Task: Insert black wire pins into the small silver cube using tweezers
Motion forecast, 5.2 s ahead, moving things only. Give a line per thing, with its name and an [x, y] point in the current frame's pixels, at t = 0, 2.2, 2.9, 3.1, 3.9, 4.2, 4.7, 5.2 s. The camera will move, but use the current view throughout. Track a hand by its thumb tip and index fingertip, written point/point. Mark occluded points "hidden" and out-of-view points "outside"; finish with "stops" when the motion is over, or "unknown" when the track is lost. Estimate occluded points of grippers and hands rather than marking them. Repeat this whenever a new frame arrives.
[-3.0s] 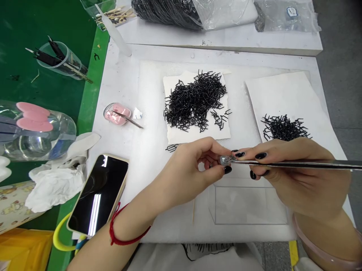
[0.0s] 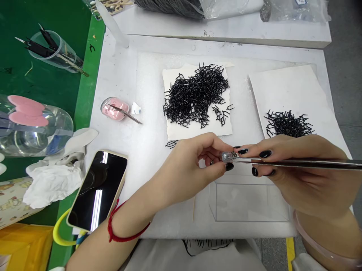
small silver cube: [227, 157] [160, 100] [224, 151] [232, 159] [237, 162] [236, 160] [239, 165] [241, 167]
long steel tweezers: [301, 163] [288, 118] stops
left hand: [229, 165]/[232, 160] [165, 107]/[161, 92] [225, 161]/[231, 146] [234, 169]/[240, 156] [233, 171]/[253, 157] [234, 169]/[249, 155] [238, 174]/[249, 158] [238, 174]/[252, 165]

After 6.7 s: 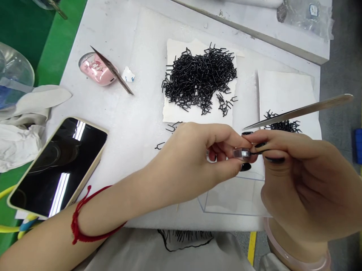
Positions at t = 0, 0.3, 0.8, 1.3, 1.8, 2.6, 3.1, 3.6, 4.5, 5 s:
small silver cube: [242, 153] [241, 153] [241, 153] [243, 157] [243, 160] [245, 162] [244, 200] [241, 195] stops
black wire pin: [255, 153] [255, 153] [255, 153] [255, 155] [256, 158] [258, 162] [286, 145] [267, 158] [266, 168] [262, 168]
left hand: [239, 162]/[251, 155] [239, 163]/[250, 156] [240, 163]/[252, 158] [239, 165]/[253, 160] [243, 168]/[252, 162] [244, 166]/[256, 164] [239, 192]/[254, 199] [239, 166]/[261, 164] [242, 176]/[279, 180] [245, 172]/[270, 180]

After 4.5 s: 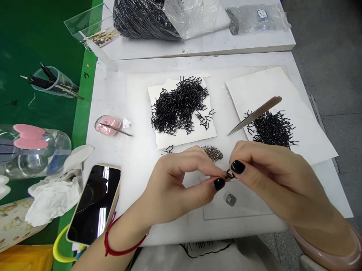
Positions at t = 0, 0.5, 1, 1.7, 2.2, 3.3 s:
left hand: [217, 184]/[234, 183] [218, 181]/[230, 184] [214, 187]/[231, 188] [210, 187]/[227, 188] [213, 185]/[228, 184] [214, 182]/[230, 183]
right hand: [233, 167]/[240, 186] [231, 169]/[239, 186] [231, 173]/[239, 187] [231, 172]/[238, 185] [231, 169]/[233, 183] [228, 168]/[231, 182]

